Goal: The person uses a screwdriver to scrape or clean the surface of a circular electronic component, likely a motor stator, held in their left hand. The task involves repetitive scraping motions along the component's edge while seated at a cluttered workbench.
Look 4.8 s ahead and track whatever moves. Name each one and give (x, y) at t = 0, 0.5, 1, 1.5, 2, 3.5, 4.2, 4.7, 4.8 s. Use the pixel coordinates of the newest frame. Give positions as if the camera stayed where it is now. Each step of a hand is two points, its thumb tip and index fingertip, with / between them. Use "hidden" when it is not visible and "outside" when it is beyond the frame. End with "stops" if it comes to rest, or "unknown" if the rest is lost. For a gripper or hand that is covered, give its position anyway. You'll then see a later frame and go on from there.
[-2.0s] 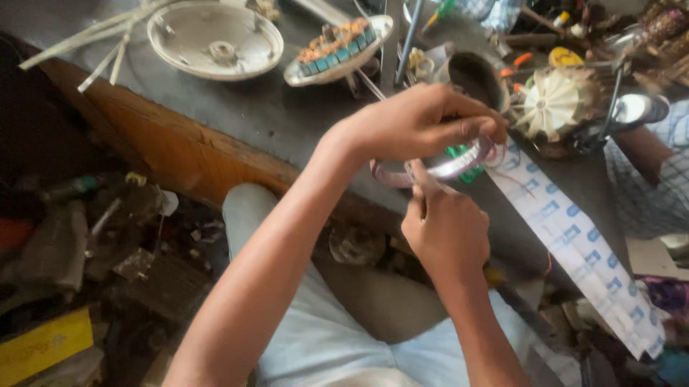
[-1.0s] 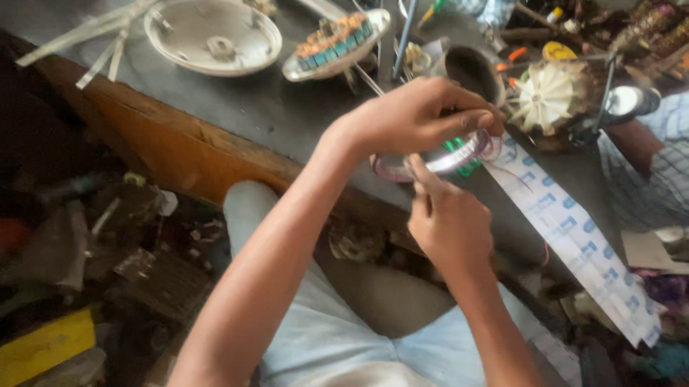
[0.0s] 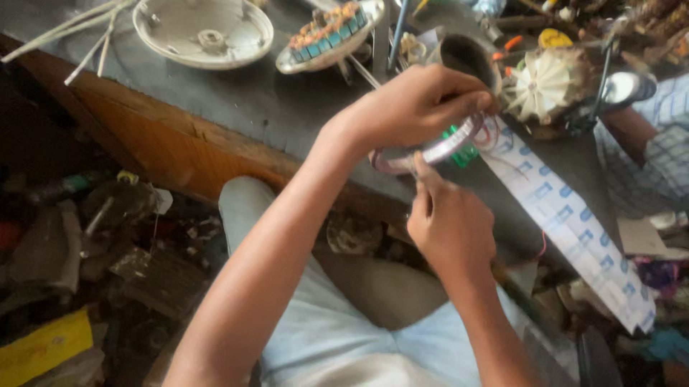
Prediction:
long dark metal scraping tool: (426, 197) (419, 188) (424, 194) (415, 193) (410, 184) (416, 203) (420, 197) (415, 193) (416, 192)
left hand: (479, 104)/(489, 102) (487, 112)/(494, 110) (493, 117)/(499, 111) (479, 110)/(487, 103) (477, 112)/(486, 111) (479, 112)/(488, 110) (486, 119)/(497, 115) (483, 128)/(495, 122) (486, 128)/(497, 124)
right hand: (419, 186)/(415, 154) (418, 179)/(416, 158) (416, 186)/(413, 164) (411, 186)/(409, 155) (407, 178)/(405, 151) (408, 183)/(406, 154) (409, 188)/(411, 159) (406, 183)/(407, 160) (405, 184)/(407, 158)

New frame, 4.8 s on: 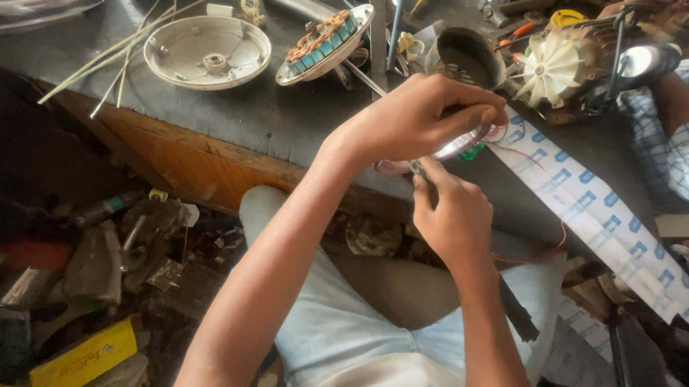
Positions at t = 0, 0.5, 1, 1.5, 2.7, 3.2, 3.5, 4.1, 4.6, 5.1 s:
long dark metal scraping tool: (428, 187) (430, 185) (430, 184) (428, 186) (425, 196) (424, 186) (430, 187) (438, 198) stops
left hand: (492, 116)/(507, 110) (481, 103)/(495, 98) (483, 106)/(500, 99) (476, 109)/(489, 104) (486, 108)/(503, 100) (485, 115)/(499, 109) (481, 110)/(497, 98) (490, 107)/(505, 106) (495, 126)/(511, 120) (501, 110)/(515, 103)
right hand: (417, 179)/(418, 152) (419, 181)/(420, 151) (418, 180)/(419, 150) (416, 182)/(418, 152) (416, 190)/(420, 160) (418, 182)/(421, 161) (422, 186)/(422, 159) (425, 182)/(426, 158) (421, 180)/(424, 166) (423, 189)/(423, 166)

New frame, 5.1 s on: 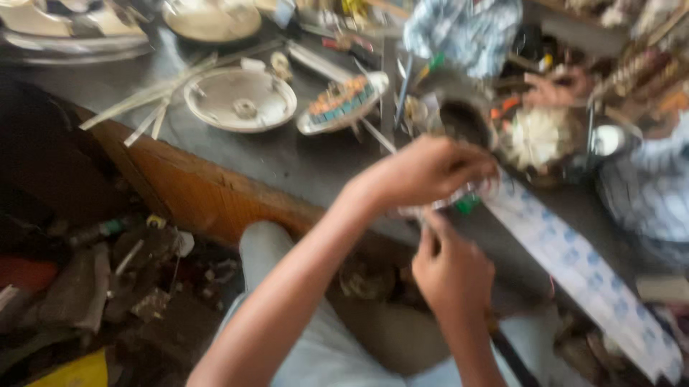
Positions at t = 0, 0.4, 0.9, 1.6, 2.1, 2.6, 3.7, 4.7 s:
metal motor ring with purple rim: (433, 200) (437, 197) (432, 198) (436, 198) (434, 193) (425, 194) (431, 187) (431, 183)
long dark metal scraping tool: (433, 238) (426, 225) (428, 233) (424, 231) (420, 231) (419, 229) (430, 224) (447, 222)
left hand: (493, 169)/(503, 165) (482, 167)/(489, 165) (483, 167)/(489, 162) (461, 178)/(474, 170) (447, 175)/(465, 170) (444, 178)/(458, 171) (461, 150)/(473, 140) (459, 148)/(473, 130)
right hand: (420, 231)/(421, 211) (423, 221)/(423, 206) (419, 220)/(419, 200) (414, 221)/(416, 209) (414, 221)/(411, 203) (412, 218)/(413, 208) (419, 217)/(418, 195) (431, 216)/(434, 190)

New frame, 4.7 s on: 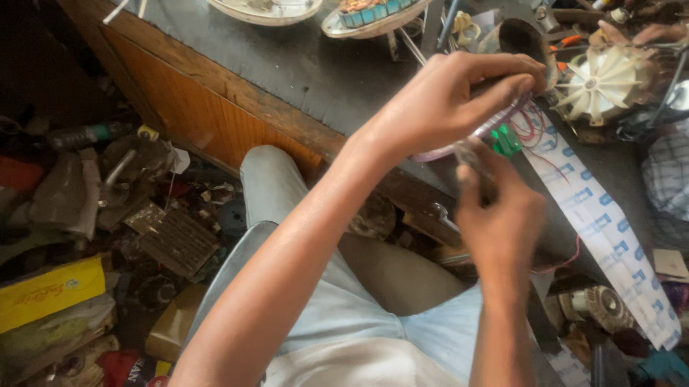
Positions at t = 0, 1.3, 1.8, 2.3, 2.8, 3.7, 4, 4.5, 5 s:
long dark metal scraping tool: (481, 180) (460, 173) (457, 172) (453, 173) (454, 187) (459, 181) (452, 179) (447, 174) (449, 184)
left hand: (528, 85)/(547, 64) (526, 92)/(542, 77) (526, 94)/(543, 79) (525, 97)/(543, 79) (531, 97)/(548, 83) (525, 91)/(539, 78) (526, 98)/(545, 84) (520, 101)/(541, 84) (535, 100)/(556, 85)
right hand: (463, 171)/(472, 140) (444, 154)/(447, 138) (443, 159)/(447, 142) (446, 165)/(449, 149) (447, 179)/(448, 152) (451, 163)/(454, 139) (444, 163)/(449, 154) (440, 166)/(445, 157) (440, 161)/(442, 154)

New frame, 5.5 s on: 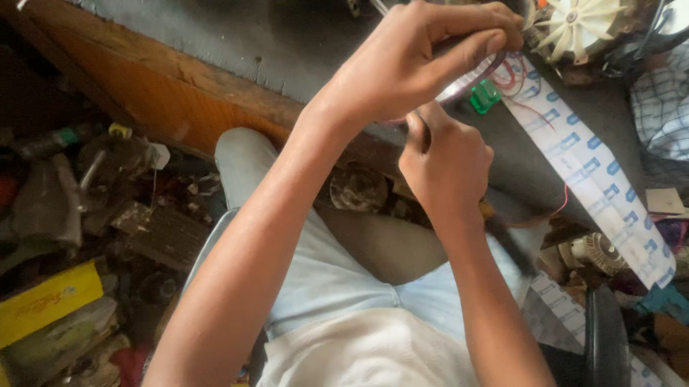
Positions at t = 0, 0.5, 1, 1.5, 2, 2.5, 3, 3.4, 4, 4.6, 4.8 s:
long dark metal scraping tool: (423, 133) (430, 151) (426, 141) (425, 153) (419, 137) (432, 158) (427, 147) (429, 155) (422, 161) (424, 151) (423, 149)
left hand: (491, 51)/(506, 37) (497, 44)/(520, 20) (488, 53)/(509, 39) (486, 42)/(510, 21) (491, 51)/(511, 31) (495, 51)/(517, 23) (497, 60)/(520, 46) (499, 44)/(520, 23) (488, 44)/(506, 37) (478, 65)/(496, 61) (475, 65)/(492, 64)
right hand: (412, 123)/(415, 104) (418, 127)/(419, 101) (415, 138)/(418, 117) (412, 132)/(412, 108) (409, 128)/(412, 115) (412, 137)/(416, 119) (415, 129)/(423, 120) (413, 136)/(416, 110) (412, 151)/(415, 126) (414, 142)/(424, 110) (414, 141)/(425, 111)

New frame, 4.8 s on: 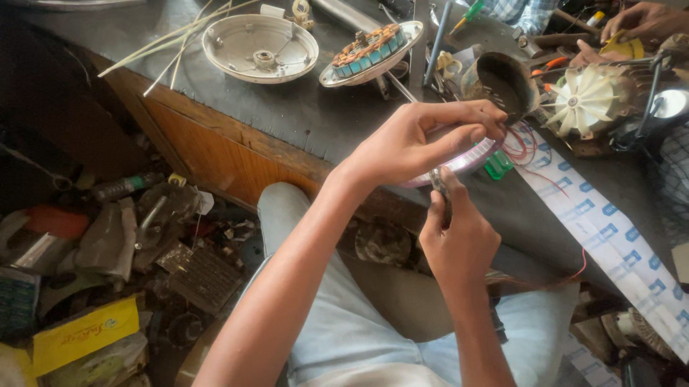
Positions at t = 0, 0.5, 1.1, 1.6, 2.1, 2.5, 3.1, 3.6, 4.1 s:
long dark metal scraping tool: (444, 200) (443, 201) (459, 197) (444, 204) (432, 203) (429, 194) (429, 195) (436, 203) (432, 201)
left hand: (481, 137)/(497, 135) (478, 136)/(494, 133) (480, 139)/(498, 136) (485, 138)/(500, 133) (486, 136)/(500, 119) (489, 130)/(504, 113) (484, 136)/(496, 128) (485, 134)/(499, 119) (485, 133)/(501, 117)
right hand: (435, 193)/(444, 168) (435, 196)/(446, 171) (444, 189)/(454, 161) (437, 195)/(435, 172) (428, 193)/(424, 178) (427, 188)/(423, 173) (424, 190)/(422, 177) (424, 194)/(423, 174) (428, 185)/(428, 164)

